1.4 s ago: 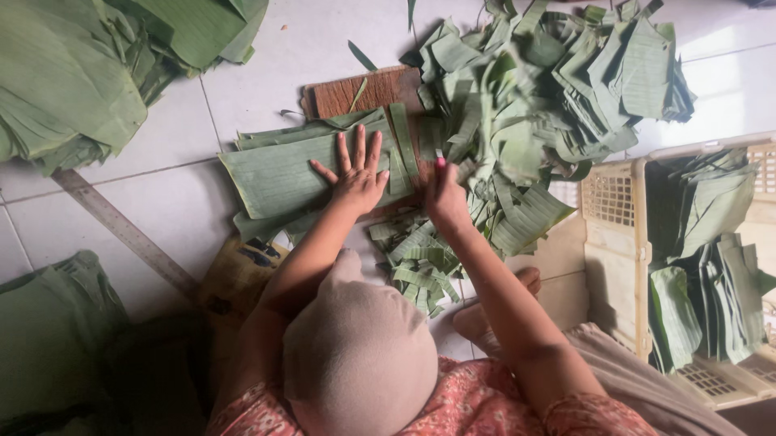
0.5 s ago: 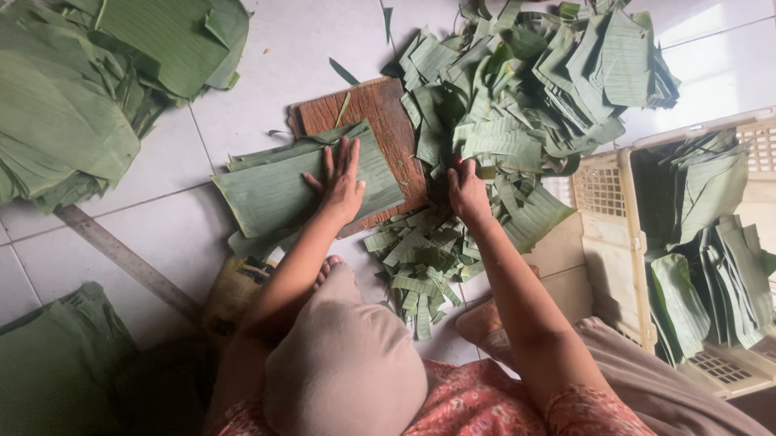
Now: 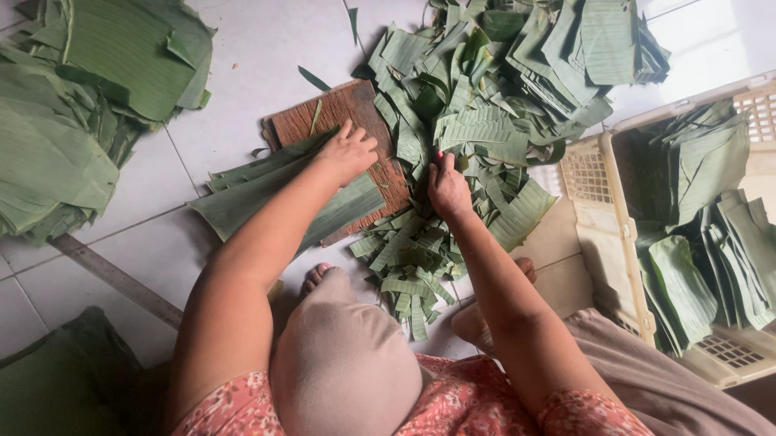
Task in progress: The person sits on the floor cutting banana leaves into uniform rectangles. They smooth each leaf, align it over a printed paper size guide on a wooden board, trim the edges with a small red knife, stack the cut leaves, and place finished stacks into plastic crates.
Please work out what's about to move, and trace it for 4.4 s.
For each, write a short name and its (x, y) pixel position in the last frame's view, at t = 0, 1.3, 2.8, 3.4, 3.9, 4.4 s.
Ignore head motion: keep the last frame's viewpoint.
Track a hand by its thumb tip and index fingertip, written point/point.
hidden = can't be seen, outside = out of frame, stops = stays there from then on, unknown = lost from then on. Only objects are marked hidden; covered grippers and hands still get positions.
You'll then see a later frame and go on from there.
small red-handled knife: (439, 154) (436, 156) (396, 173) (399, 173) (394, 176) (442, 176)
left hand: (342, 175)/(362, 164) (347, 177)/(363, 169) (335, 177)/(346, 174) (337, 176)/(348, 173) (342, 172)/(358, 167) (300, 170)/(304, 162)
right hand: (433, 164)/(444, 162) (428, 169)/(437, 166) (397, 180)/(407, 175) (402, 180)/(407, 174) (400, 187)/(400, 178) (444, 184)/(443, 181)

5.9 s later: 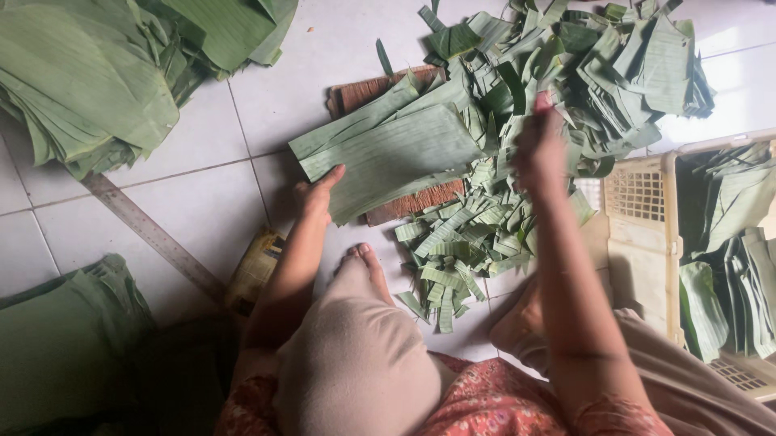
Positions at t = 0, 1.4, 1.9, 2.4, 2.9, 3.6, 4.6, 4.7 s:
small red-handled knife: (544, 97) (403, 122) (403, 123) (401, 122) (443, 224) (405, 117) (442, 184) (432, 172)
stack of rectangular banana leaves: (388, 148) (363, 147) (362, 147) (362, 145) (363, 146) (360, 144) (353, 149) (351, 149)
left hand: (342, 168)/(326, 174) (394, 169)/(388, 132) (391, 170)/(387, 130) (397, 176)/(383, 131) stops
right hand: (550, 104)/(529, 127) (400, 140)/(411, 137) (399, 140)/(411, 137) (396, 137)/(409, 133) (440, 239)/(450, 231) (400, 132)/(413, 127) (440, 206)/(448, 198) (434, 182)/(443, 177)

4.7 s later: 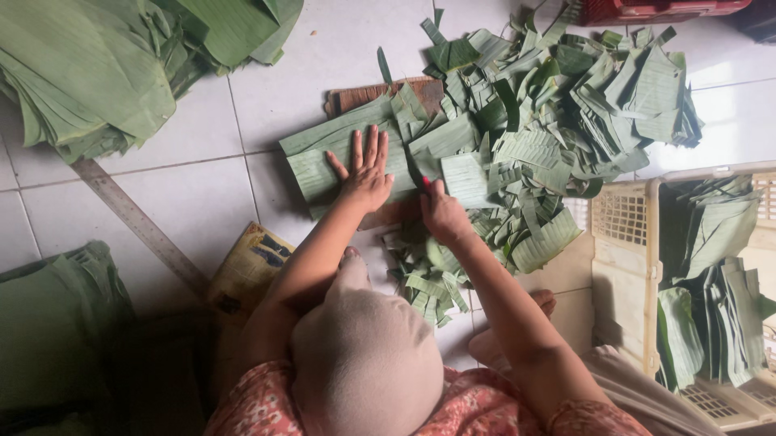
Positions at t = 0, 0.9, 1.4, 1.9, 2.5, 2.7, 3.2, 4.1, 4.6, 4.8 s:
small red-handled knife: (426, 180) (464, 147) (454, 151) stops
stack of rectangular banana leaves: (347, 153) (348, 155) (352, 166) (351, 179) (371, 138) (384, 146) (577, 208) (701, 332) stops
left hand: (392, 178)/(382, 133) (368, 178)/(375, 134) (337, 171)/(325, 144) (331, 185)/(321, 170) (331, 164)/(351, 152) (277, 147)/(334, 133) (370, 70)/(382, 97) (319, 172)/(322, 174) (231, 260)/(237, 259) (194, 227)/(198, 224)
right hand: (427, 191)/(436, 187) (447, 168)/(472, 143) (359, 223)/(359, 184) (370, 215)/(394, 179) (400, 186)/(430, 157) (434, 198)/(453, 156) (667, 237)/(654, 184) (670, 335)/(710, 361) unknown

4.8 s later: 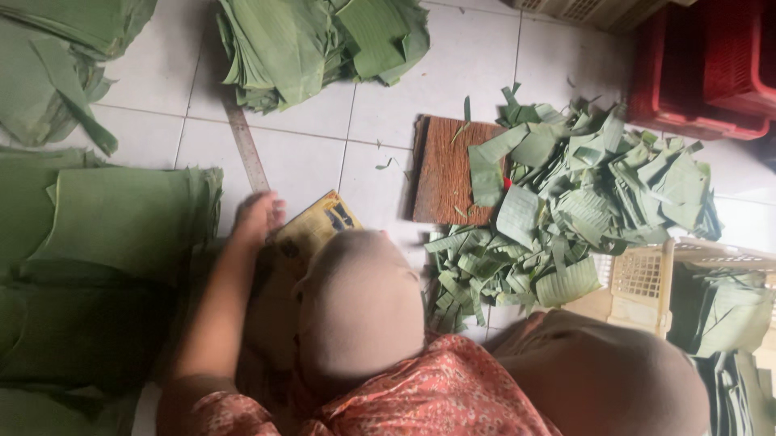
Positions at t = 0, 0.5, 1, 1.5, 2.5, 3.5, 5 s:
stack of ragged banana leaves: (378, 36) (378, 36) (379, 26) (377, 35) (443, 166) (464, 158) (474, 162)
left hand: (277, 191)/(279, 192) (369, 89)/(353, 103) (371, 108)/(364, 105) (367, 116)/(362, 117) (372, 152)/(411, 170) (421, 200)/(424, 188) (393, 188)/(392, 187)

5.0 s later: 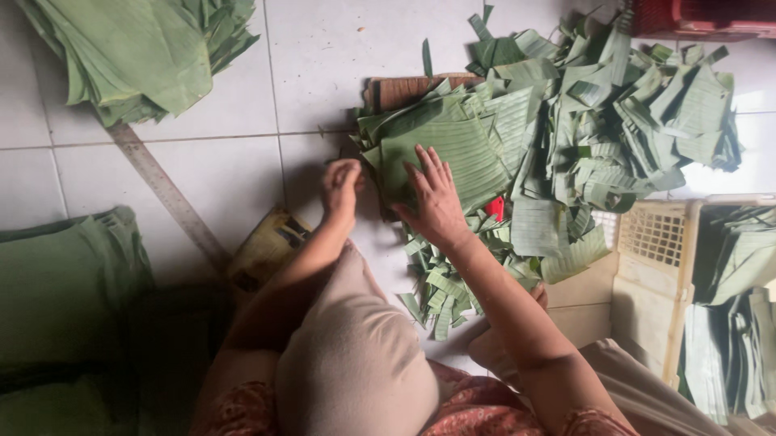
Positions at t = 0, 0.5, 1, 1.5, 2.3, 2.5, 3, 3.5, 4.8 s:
stack of ragged banana leaves: (446, 148) (444, 152) (442, 154) (443, 149) (440, 148) (438, 149) (431, 158) (425, 152) (435, 135)
yellow printed paper size guide: (269, 248) (269, 248) (269, 248) (269, 248) (269, 248) (269, 248) (269, 248) (269, 248) (360, 181)
left hand: (355, 164)/(354, 163) (381, 162)/(375, 168) (381, 150)/(380, 150) (393, 164)/(391, 164) (382, 172)/(379, 173) (380, 171)/(371, 174) (391, 172)/(372, 172) (383, 148)/(373, 139) (361, 166)/(338, 155)
right hand: (405, 201)/(413, 170) (416, 201)/(417, 193) (414, 228)/(423, 192) (401, 220)/(426, 173) (421, 208)/(409, 174) (388, 221)/(408, 178) (478, 159)/(481, 144) (475, 140)/(493, 119) (391, 191)/(403, 141)

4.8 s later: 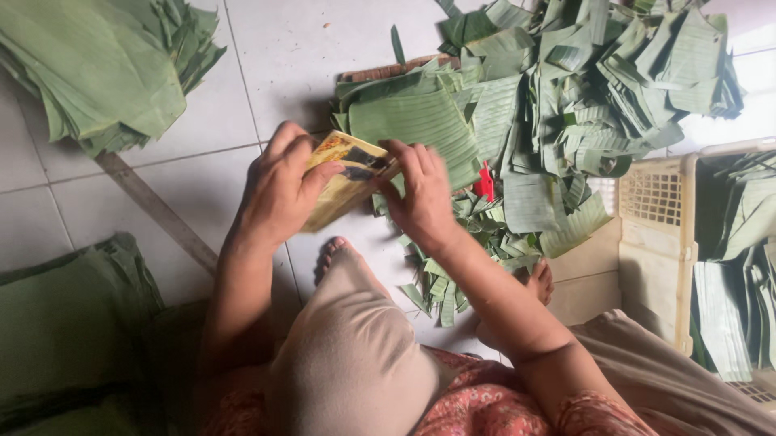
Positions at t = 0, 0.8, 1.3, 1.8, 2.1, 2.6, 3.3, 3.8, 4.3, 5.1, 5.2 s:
small red-handled knife: (484, 182) (484, 182) (484, 182) (484, 182) (484, 182) (487, 159) (549, 127) (517, 127) (445, 117) stops
stack of ragged banana leaves: (412, 124) (413, 133) (408, 134) (402, 136) stops
yellow printed paper size guide: (343, 179) (416, 145) (415, 140) (402, 144) (402, 141) (397, 140) (396, 142) (398, 142) (401, 142) (395, 139) (395, 138)
left hand: (340, 165)/(316, 157) (373, 155)/(359, 155) (378, 147)/(347, 141) (361, 161)/(314, 120) (392, 163)/(412, 115) (411, 171)/(405, 116) (412, 172)/(402, 116) (412, 172)/(403, 116) (404, 173)/(396, 115) (422, 173)/(407, 110) (421, 172)/(406, 111)
right hand: (377, 186)/(380, 133) (435, 136)/(456, 120) (432, 133)/(453, 119) (418, 136)/(439, 120) (428, 135)/(437, 120) (482, 172)/(490, 175) (539, 132)/(553, 131) (496, 154)/(501, 140) (426, 140)/(439, 125) (430, 132)/(447, 130) (424, 132)/(445, 132)

